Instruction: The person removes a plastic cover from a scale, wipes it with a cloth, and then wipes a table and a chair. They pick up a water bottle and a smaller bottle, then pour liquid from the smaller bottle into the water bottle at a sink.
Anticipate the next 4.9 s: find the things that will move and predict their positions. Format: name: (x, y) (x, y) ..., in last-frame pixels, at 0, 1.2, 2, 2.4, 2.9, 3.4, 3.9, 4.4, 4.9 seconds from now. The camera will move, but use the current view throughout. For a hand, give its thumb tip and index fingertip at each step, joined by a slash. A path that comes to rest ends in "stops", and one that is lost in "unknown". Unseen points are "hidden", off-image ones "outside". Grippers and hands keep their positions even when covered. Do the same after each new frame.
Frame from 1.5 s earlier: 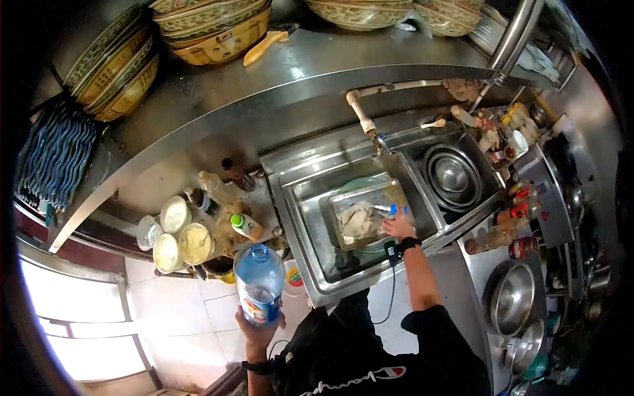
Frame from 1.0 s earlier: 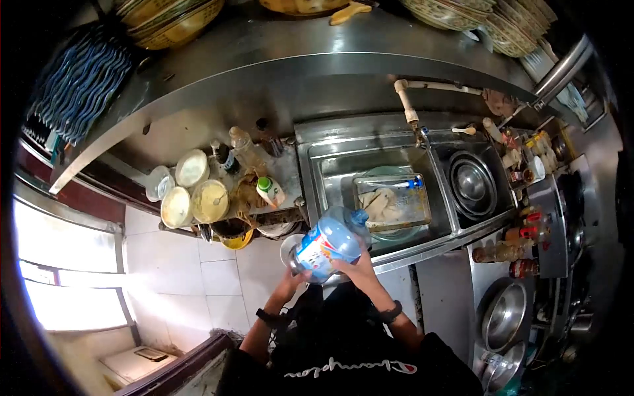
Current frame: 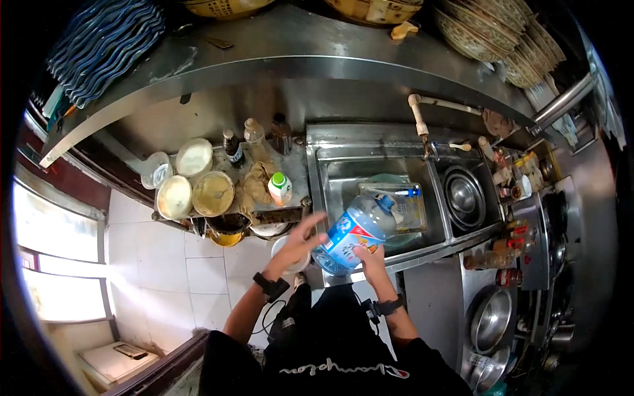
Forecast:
large blue plastic water bottle: (355, 235) (300, 175) (287, 183) stops
white and orange detergent bottle: (280, 190) (259, 287) (262, 280) (297, 263) (308, 279) (317, 283) (321, 287) (330, 280) (333, 264)
green bottle cap: (278, 179) (238, 279) (258, 271) (307, 257) (318, 278) (331, 283) (343, 281) (353, 273) (404, 219)
left hand: (326, 241)/(320, 213) (267, 286)/(255, 280) (278, 280)/(258, 269) (308, 269)/(284, 251) (321, 293)/(304, 268) (327, 298)/(310, 273) (327, 302)/(318, 276) (338, 293)/(329, 269) (350, 275)/(334, 255)
right hand: (352, 247)/(359, 232) (294, 187)/(312, 168) (291, 230)/(293, 230) (297, 261)/(320, 253) (327, 285)/(324, 265) (335, 288)/(335, 269) (352, 290)/(340, 285) (355, 279)/(351, 268) (406, 215)/(405, 214)

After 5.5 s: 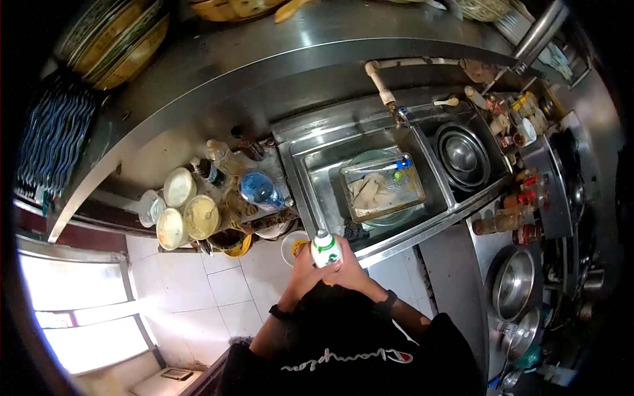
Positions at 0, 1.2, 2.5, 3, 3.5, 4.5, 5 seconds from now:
large blue plastic water bottle: (261, 190) (260, 186) (305, 210) (335, 204) (335, 207) (318, 205) (328, 217)
white and orange detergent bottle: (326, 253) (318, 223) (359, 261) (379, 271) (378, 274) (363, 273) (368, 280)
left hand: (340, 265)/(328, 246) (282, 199)/(237, 186) (278, 219)/(298, 202) (333, 234)/(329, 201) (309, 236)/(325, 212) (299, 214)/(347, 203) (277, 222)/(306, 199)
right hand: (320, 273)/(330, 236) (310, 245)/(317, 205) (338, 275)/(359, 240) (359, 283)/(383, 252) (357, 289)/(378, 255) (345, 298)/(363, 247) (350, 301)/(372, 255)

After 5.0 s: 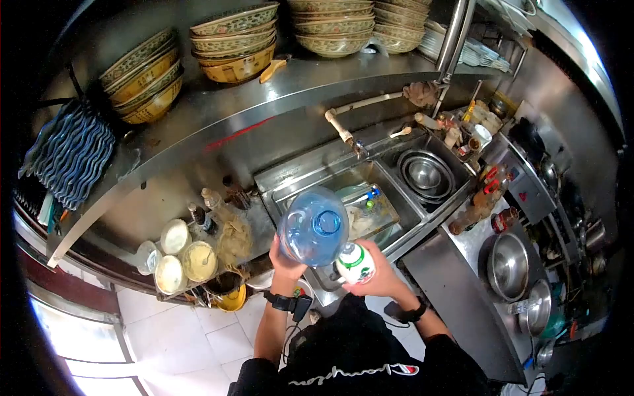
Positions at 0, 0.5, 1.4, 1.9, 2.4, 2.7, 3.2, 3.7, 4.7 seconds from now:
large blue plastic water bottle: (312, 229) (318, 247) (322, 242) (322, 242) (320, 241) stops
white and orange detergent bottle: (355, 264) (382, 242) (388, 229) (387, 223) (381, 219) (377, 218) (374, 216) stops
left hand: (271, 235)/(292, 217) (282, 256)/(288, 231) (286, 255)/(290, 231) (285, 254)/(287, 230) stops
right hand: (344, 287)/(353, 243) (379, 260)/(384, 222) (399, 242)/(391, 210) (403, 232)/(386, 202) (399, 228)/(379, 198) (398, 226)/(375, 195) (396, 224)/(371, 192) stops

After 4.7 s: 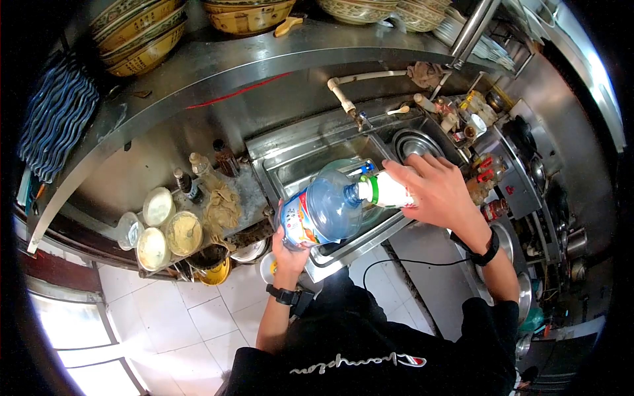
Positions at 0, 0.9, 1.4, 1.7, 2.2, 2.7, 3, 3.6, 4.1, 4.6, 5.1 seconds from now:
large blue plastic water bottle: (320, 211) (336, 190) (344, 184) (346, 181) stops
white and orange detergent bottle: (391, 189) (404, 168) (410, 156) (411, 154) stops
left hand: (281, 227)/(285, 201) (300, 203)/(314, 189) (308, 195)/(324, 183) (310, 193)/(325, 182) (312, 191)/(325, 179) (314, 191)/(328, 180) (313, 191)/(330, 181) (313, 192)/(324, 179) (313, 192)/(321, 178) (312, 192)/(321, 177) (311, 191)/(326, 179)
right hand: (412, 199)/(389, 164) (416, 181)/(401, 145) (421, 169)/(407, 133) (422, 166)/(408, 132) (424, 163)/(410, 129) (425, 162)/(412, 129) stops

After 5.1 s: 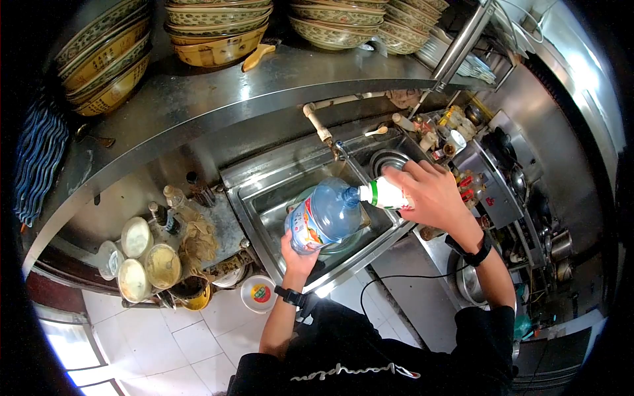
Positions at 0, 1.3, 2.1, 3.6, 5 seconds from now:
large blue plastic water bottle: (323, 215) (325, 215) (325, 214) (319, 214) (309, 199)
white and orange detergent bottle: (392, 192) (394, 191) (394, 189) (386, 187) (376, 157)
left hand: (287, 229)/(302, 214) (289, 230)/(304, 213) (290, 230)/(298, 211) (282, 231)/(295, 214) (276, 215)/(286, 198)
right hand: (407, 201)/(391, 172) (409, 203)/(390, 169) (407, 200)/(387, 168) (401, 196)/(378, 166) (387, 165)/(364, 140)

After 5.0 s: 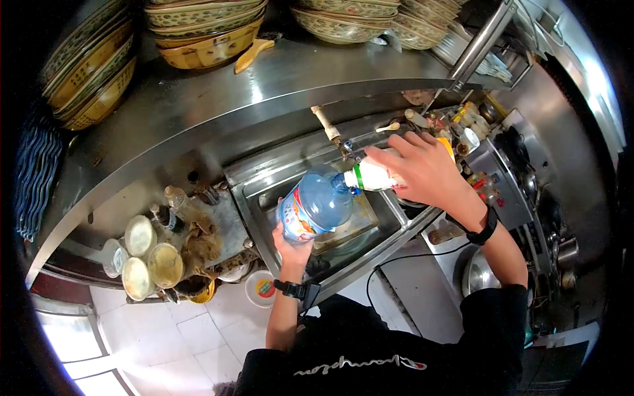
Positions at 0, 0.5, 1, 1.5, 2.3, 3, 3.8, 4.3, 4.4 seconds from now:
large blue plastic water bottle: (314, 205) (325, 196) (321, 195) (320, 195) (295, 228) hidden hidden hidden hidden
white and orange detergent bottle: (386, 170) (398, 158) (392, 148) (390, 130) (348, 92) (337, 86) (346, 83) (352, 83) (354, 84)
left hand: (278, 222)/(289, 203) (291, 213)/(298, 192) (285, 212)/(297, 194) (282, 210)/(296, 193) (280, 211)/(294, 197) (284, 217)/(295, 200) (286, 215)/(302, 200) stops
right hand: (397, 178)/(373, 151) (407, 167)/(382, 142) (400, 158)/(367, 136) (380, 143)/(362, 136) (362, 158)/(365, 146) (367, 163)/(367, 153) (368, 158)/(368, 147) stops

